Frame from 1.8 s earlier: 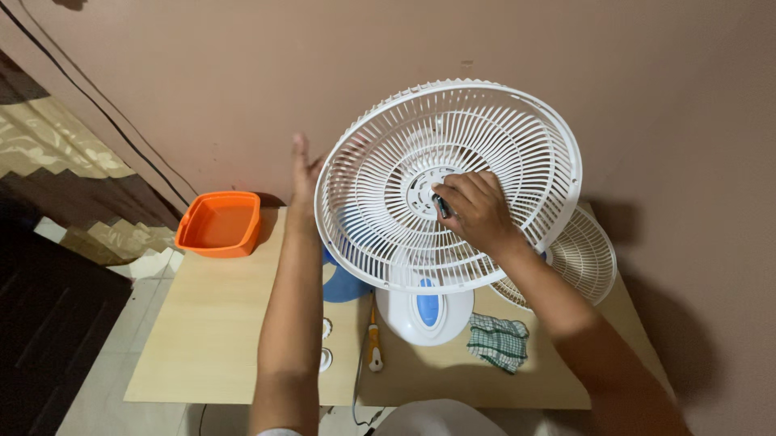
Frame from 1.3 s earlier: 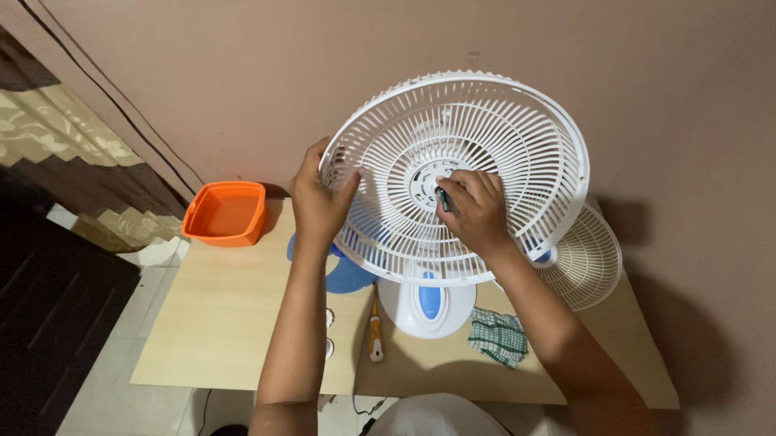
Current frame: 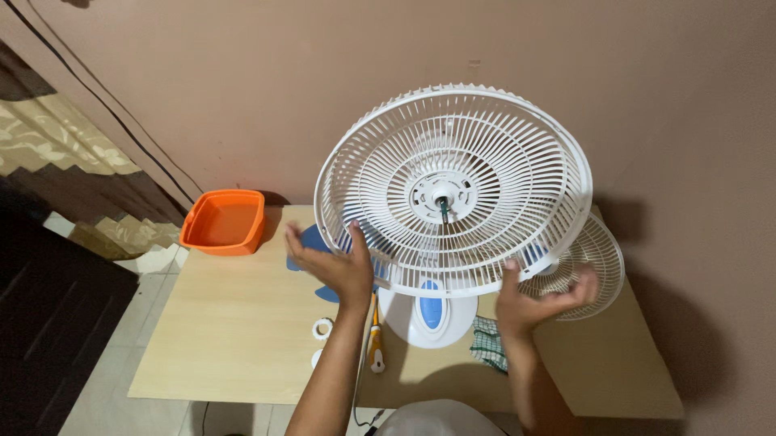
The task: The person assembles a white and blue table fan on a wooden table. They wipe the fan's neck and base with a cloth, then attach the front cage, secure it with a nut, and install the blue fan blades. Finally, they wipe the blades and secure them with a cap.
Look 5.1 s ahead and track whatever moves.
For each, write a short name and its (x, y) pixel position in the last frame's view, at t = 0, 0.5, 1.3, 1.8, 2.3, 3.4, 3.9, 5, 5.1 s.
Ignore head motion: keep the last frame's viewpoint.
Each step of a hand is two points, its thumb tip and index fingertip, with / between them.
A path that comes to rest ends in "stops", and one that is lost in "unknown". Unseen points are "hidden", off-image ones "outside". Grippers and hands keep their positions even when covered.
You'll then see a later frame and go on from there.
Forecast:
left hand: (347, 226)/(295, 226) (443, 220)/(445, 191) (440, 216)/(443, 204) (443, 212)/(444, 204) (441, 214)/(443, 203) (440, 222)/(443, 191) (442, 211)/(435, 188) (459, 220)/(445, 187) (458, 220)/(447, 186)
right hand: (512, 258)/(579, 266) (479, 265)/(505, 247) (503, 248)/(511, 237) (529, 233)/(533, 222) (554, 184)/(561, 174) (539, 202)/(592, 181) (511, 222)/(525, 208) (496, 183)/(468, 169) (494, 182)/(465, 168)

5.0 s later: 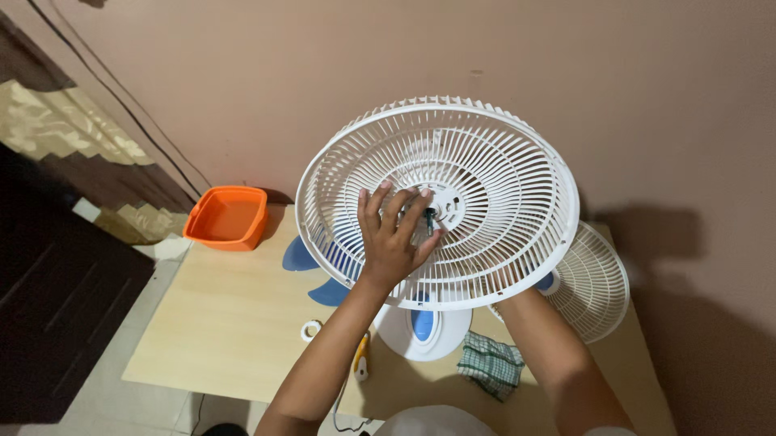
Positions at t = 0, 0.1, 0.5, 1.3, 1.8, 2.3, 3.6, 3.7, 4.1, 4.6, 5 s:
left hand: (441, 231)/(428, 196) (440, 231)/(430, 196) (434, 231)/(433, 196) (449, 236)/(412, 206) (446, 235)/(413, 205) (444, 235)/(410, 204) (449, 240)/(410, 198) (455, 237)/(411, 198) (452, 230)/(411, 196) (451, 230)/(408, 197) (435, 254)/(391, 221)
right hand: (483, 196)/(458, 180) (481, 195)/(455, 180) (476, 193)/(451, 179) (484, 195)/(463, 181) (480, 195)/(462, 182) (477, 192)/(462, 180) (473, 200)/(465, 190) (472, 202)/(464, 191) (468, 203)/(462, 194) (462, 204)/(458, 195) (480, 223)/(480, 214)

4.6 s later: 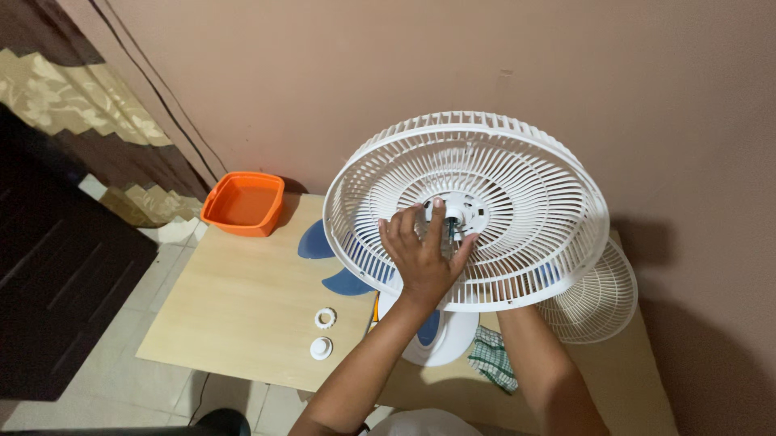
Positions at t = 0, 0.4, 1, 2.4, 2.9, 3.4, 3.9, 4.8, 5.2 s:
white rear fan cage: (466, 212) (471, 213) (473, 210) (470, 216) (467, 222) (468, 221) (469, 218) (482, 212) (482, 212)
left hand: (476, 237)/(438, 202) (457, 259)/(418, 224) (448, 269)/(436, 250) (451, 236)/(444, 246) (451, 240)/(445, 247) (451, 240)/(443, 217) (453, 235)/(455, 207) (403, 294)/(402, 288) (299, 355)/(294, 310)
right hand: (486, 212)/(482, 203) (503, 232)/(503, 223) (488, 271)/(495, 260) (452, 232)/(462, 217) (451, 232)/(462, 220) (451, 234)/(466, 219) (456, 239)/(464, 224) (438, 310)/(431, 296) (397, 325)/(396, 308)

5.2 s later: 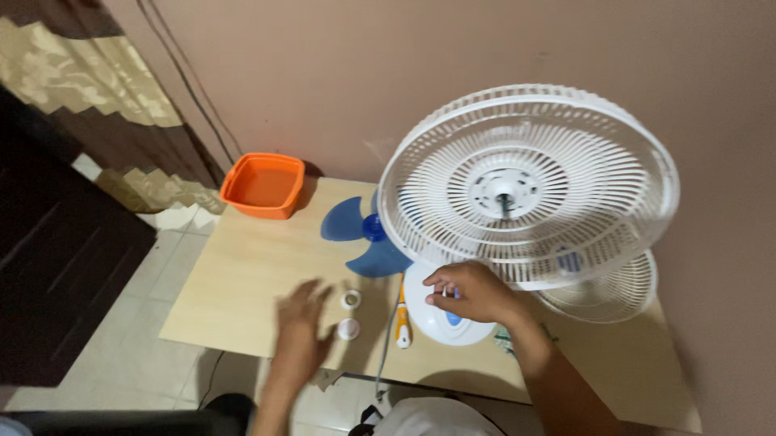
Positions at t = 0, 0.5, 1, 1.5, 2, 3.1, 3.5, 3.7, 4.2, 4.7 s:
white plastic ring nut: (350, 298) (350, 298) (354, 300) (496, 254) (547, 244) (507, 205) stops
left hand: (335, 328)/(332, 284) (330, 324)/(328, 321) (340, 364)/(328, 329) (440, 295)/(439, 269) (502, 213)/(498, 211) (479, 242)/(480, 217) (493, 211)/(494, 194) (491, 208)/(496, 194) (482, 217)/(491, 194) (477, 223)/(491, 194)
right hand: (431, 300)/(428, 285) (357, 306)/(358, 293) (354, 311)/(349, 289) (483, 266)/(511, 246) (529, 253)/(566, 233) (497, 214)/(518, 194) (499, 217)/(521, 194) (496, 221)/(524, 201) (506, 232)/(524, 218) (511, 231)/(529, 207)

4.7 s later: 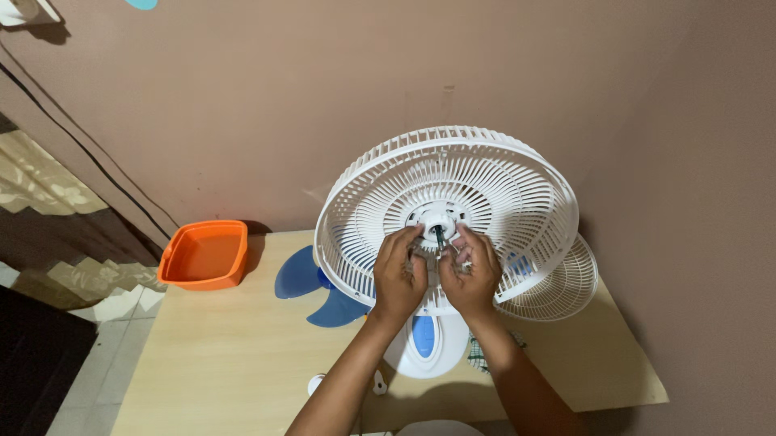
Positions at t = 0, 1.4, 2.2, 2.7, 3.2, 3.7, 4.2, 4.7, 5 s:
left hand: (414, 255)/(419, 225) (419, 251)/(418, 220) (426, 249)/(424, 220) (427, 243)/(428, 215) (425, 242)/(425, 216) (424, 249)/(422, 225) (423, 250)/(422, 226) (420, 257)/(419, 234) (419, 246)/(419, 222)
right hand: (450, 253)/(459, 227) (447, 246)/(460, 226) (444, 245)/(455, 226) (442, 249)/(457, 221) (447, 244)/(456, 216) (447, 239)/(452, 212) (452, 242)/(458, 214) (449, 249)/(458, 223) (443, 258)/(457, 233)

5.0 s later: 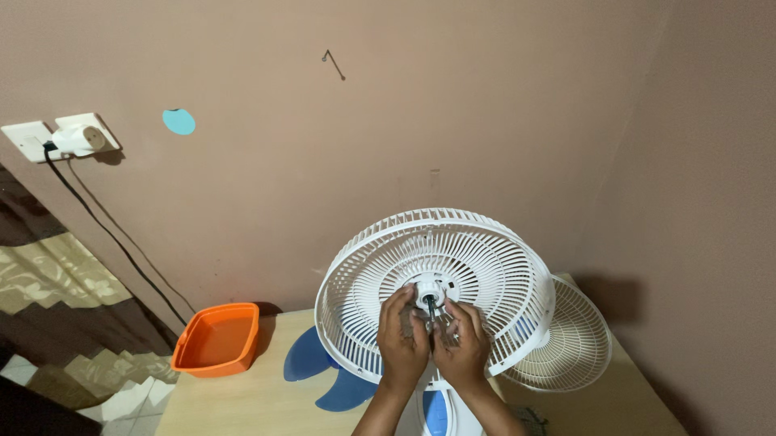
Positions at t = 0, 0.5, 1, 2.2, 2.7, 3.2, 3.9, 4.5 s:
left hand: (412, 313)/(410, 291) (418, 315)/(417, 292) (428, 313)/(415, 291) (430, 312)/(419, 289) (428, 315)/(419, 289) (427, 311)/(425, 284) (424, 314)/(431, 285) (425, 310)/(435, 284)
right hand: (438, 323)/(448, 298) (437, 320)/(447, 292) (439, 312)/(436, 283) (443, 310)/(442, 283) (440, 313)/(439, 283) (444, 313)/(442, 285) (437, 322)/(447, 291) (437, 316)/(451, 290)

